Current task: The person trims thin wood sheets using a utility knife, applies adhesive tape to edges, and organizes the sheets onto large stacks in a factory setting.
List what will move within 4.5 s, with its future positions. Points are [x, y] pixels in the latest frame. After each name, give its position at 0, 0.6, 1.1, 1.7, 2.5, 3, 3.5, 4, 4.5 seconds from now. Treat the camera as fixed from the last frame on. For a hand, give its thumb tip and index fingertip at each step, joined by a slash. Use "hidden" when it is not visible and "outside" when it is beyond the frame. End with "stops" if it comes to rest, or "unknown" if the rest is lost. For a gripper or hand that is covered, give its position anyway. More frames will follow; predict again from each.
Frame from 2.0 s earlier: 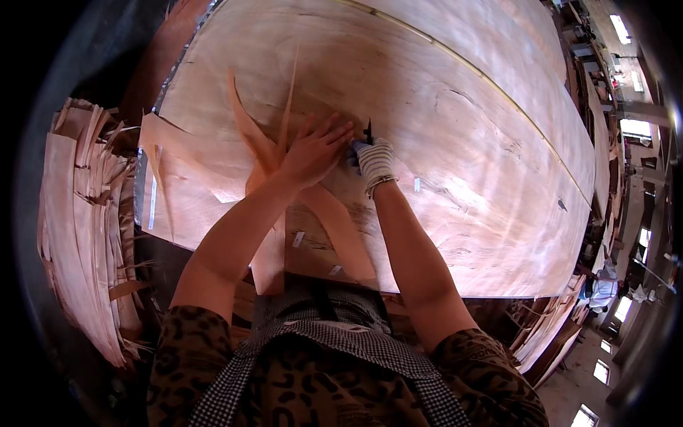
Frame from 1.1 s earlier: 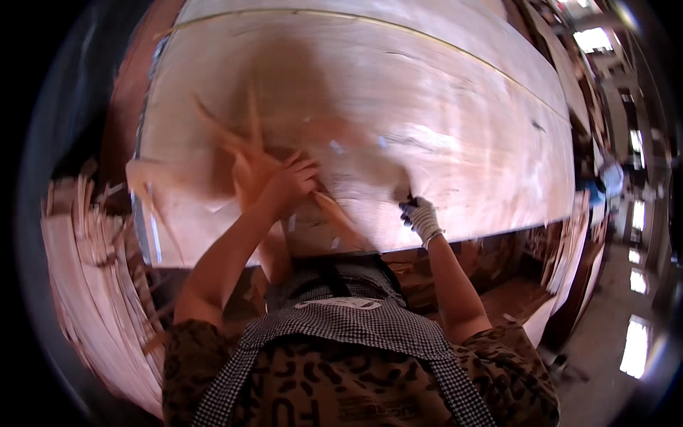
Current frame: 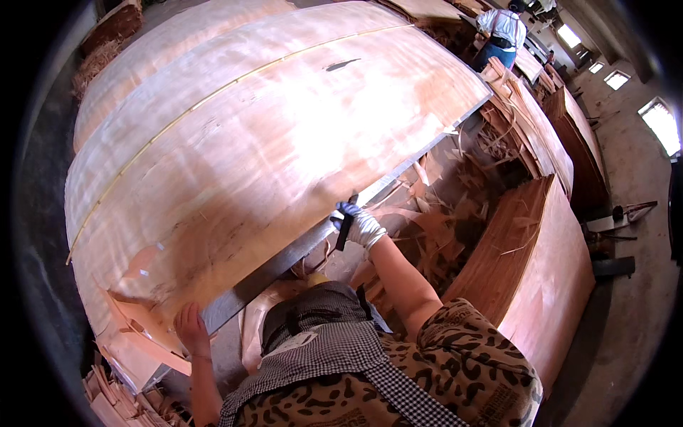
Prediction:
black utility knife: [346, 224] [358, 210] [383, 199] [353, 171] [245, 77] [177, 220] [133, 273] [109, 310] [96, 335]
large pale veneer sheet: [272, 181] [219, 195] [221, 203] [237, 171] [141, 231] stops
forked veneer scraps: [144, 326] [144, 326] [144, 326] [144, 326] [144, 326] [144, 326] [106, 323] [62, 344] [90, 331]
long bamboo stick: [219, 91] [219, 91] [219, 91] [219, 91] [203, 113] [82, 201] stops
left hand: [197, 316]/[195, 309] [207, 304]/[211, 299] [242, 316]/[245, 313] [253, 313]/[259, 316] [351, 348]/[357, 350] [240, 366]/[243, 365] [219, 403]/[218, 400] [191, 426]/[194, 424] [105, 394]/[106, 392]
right hand: [344, 203]/[340, 204] [346, 194]/[346, 194] [367, 187]/[369, 186] [349, 173]/[347, 175] [240, 78]/[236, 76] [175, 218]/[166, 219] [133, 314]/[139, 313] [77, 348]/[77, 350] [98, 341]/[101, 337]

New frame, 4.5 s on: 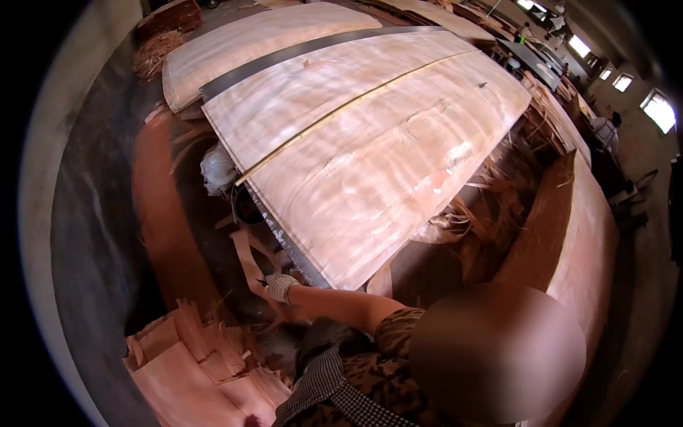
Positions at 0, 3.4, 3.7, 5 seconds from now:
black utility knife: [264, 282] hidden [192, 233] hidden
forked veneer scraps: [256, 275] [243, 194] [243, 194] hidden
long reddish veneer sheet: [160, 208] [144, 223] [137, 206] [362, 268]
right hand: [269, 289]/[270, 285] [197, 280]/[201, 280] [193, 230]/[197, 230] [523, 315]/[523, 304]

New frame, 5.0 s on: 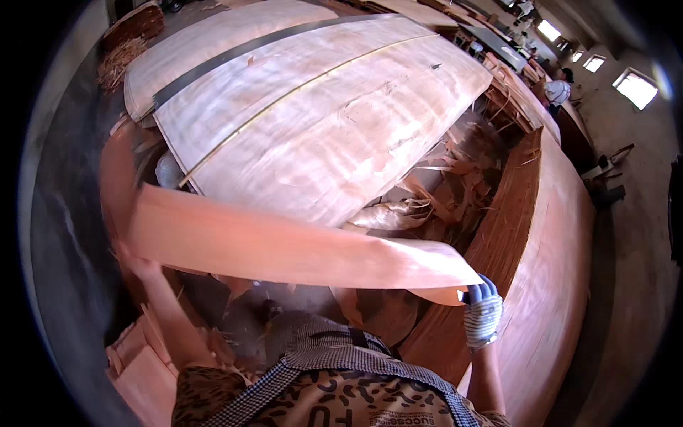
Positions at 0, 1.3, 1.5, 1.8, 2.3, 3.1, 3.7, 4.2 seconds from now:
black utility knife: hidden hidden hidden [467, 65] [461, 92] [415, 152] [407, 65] [379, 138]
long reddish veneer sheet: [288, 251] [433, 83] [417, 63] [398, 92] [383, 121] [358, 145] [313, 129] [320, 135]
left hand: [117, 244]/[124, 225] [356, 106]/[357, 108] [353, 89]/[350, 90] [373, 128]/[368, 128] [376, 168]/[376, 179] [224, 248]/[205, 251] [160, 271]/[168, 276] [195, 286]/[196, 275]
right hand: [472, 293]/[469, 280] [491, 66]/[488, 64] [485, 47]/[481, 41] [466, 70]/[463, 66] [457, 93]/[455, 96] [400, 147]/[396, 150] [397, 54]/[394, 56] [366, 132]/[363, 136]

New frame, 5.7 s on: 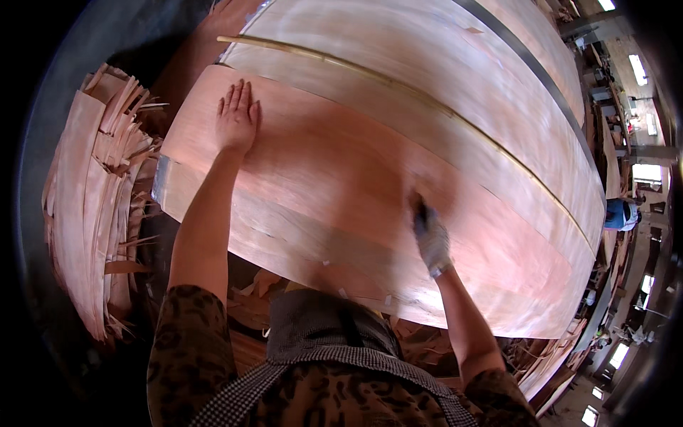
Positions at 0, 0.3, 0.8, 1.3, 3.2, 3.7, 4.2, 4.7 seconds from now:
black utility knife: [419, 211] [275, 94] [437, 261] [507, 285] [450, 194] [315, 133] [452, 208] [526, 254]
long reddish veneer sheet: [363, 176] [376, 183] stops
left hand: [254, 101]/[248, 81] [260, 100]/[261, 82] [368, 148]/[359, 123] [442, 218]/[440, 193] [240, 125]/[223, 105] [251, 132]/[225, 103] [398, 188]/[401, 169] [435, 214]/[438, 197]
right hand: [419, 212]/[421, 210] [278, 104]/[285, 100] [445, 265]/[442, 262] [512, 288]/[512, 290] [445, 195]/[442, 181] [329, 141]/[330, 135] [459, 213]/[457, 208] [533, 256]/[530, 252]

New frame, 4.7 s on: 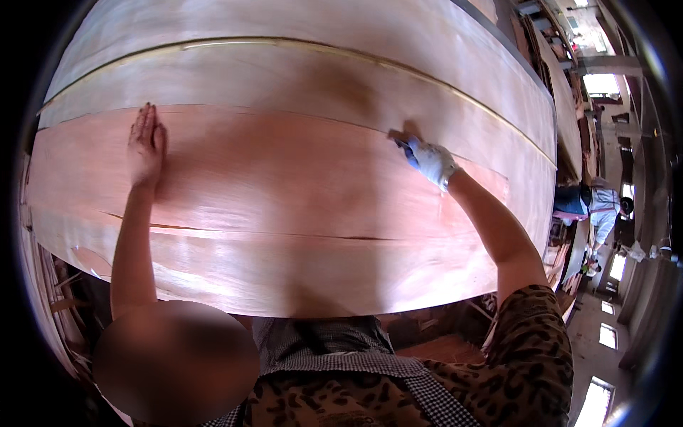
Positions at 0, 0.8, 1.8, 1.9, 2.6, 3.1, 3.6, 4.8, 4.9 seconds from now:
black utility knife: [401, 143] [488, 204] [547, 171] [550, 182] [537, 202] [518, 216] [448, 212] hidden hidden
reddish veneer offcut with thin tails: hidden hidden [535, 186] [543, 196] [521, 208] [470, 192] [244, 201] [50, 184] [44, 180]
left hand: [156, 127]/[150, 108] [361, 150]/[360, 126] [452, 233]/[453, 224] [452, 231]/[452, 224] [451, 230]/[453, 222] [441, 229]/[440, 222] [312, 374]/[309, 367] [112, 391]/[105, 381] [63, 350]/[69, 334]
right hand: [413, 141]/[407, 138] [492, 216]/[490, 211] [532, 173]/[534, 172] [535, 182]/[538, 181] [525, 211]/[526, 208] [510, 225]/[512, 220] [449, 217]/[446, 214] unknown

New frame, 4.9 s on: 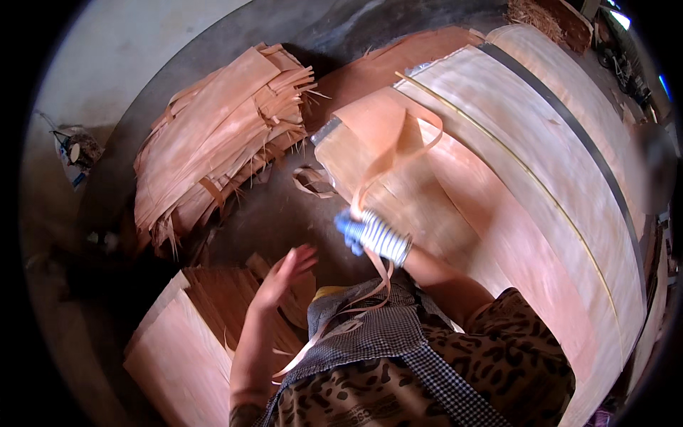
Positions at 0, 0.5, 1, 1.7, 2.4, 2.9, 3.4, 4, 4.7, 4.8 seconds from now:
reddish veneer offcut with thin tails: [384, 133] [380, 119] [383, 137] [353, 80] [195, 86] hidden hidden hidden hidden hidden
white adhesive tape strip: hidden hidden hidden hidden [353, 55] [393, 52] [407, 57] [386, 43] [359, 118] [348, 123]
left hand: [295, 255]/[306, 252] [330, 178]/[331, 182] [318, 158]/[322, 155] [308, 68]/[315, 71] [208, 109]/[205, 111] [387, 84]/[394, 84] [393, 86]/[397, 93] [371, 64]/[371, 79] [370, 114]/[387, 115] [371, 112]/[387, 113]
right hand: [343, 224]/[345, 228] [366, 143]/[365, 144] [377, 166]/[392, 151] [349, 120]/[356, 115] [301, 114]/[304, 119] [320, 110]/[326, 111] [363, 87]/[370, 92] [349, 77]/[353, 77] [298, 172]/[300, 177] [278, 184]/[278, 188]

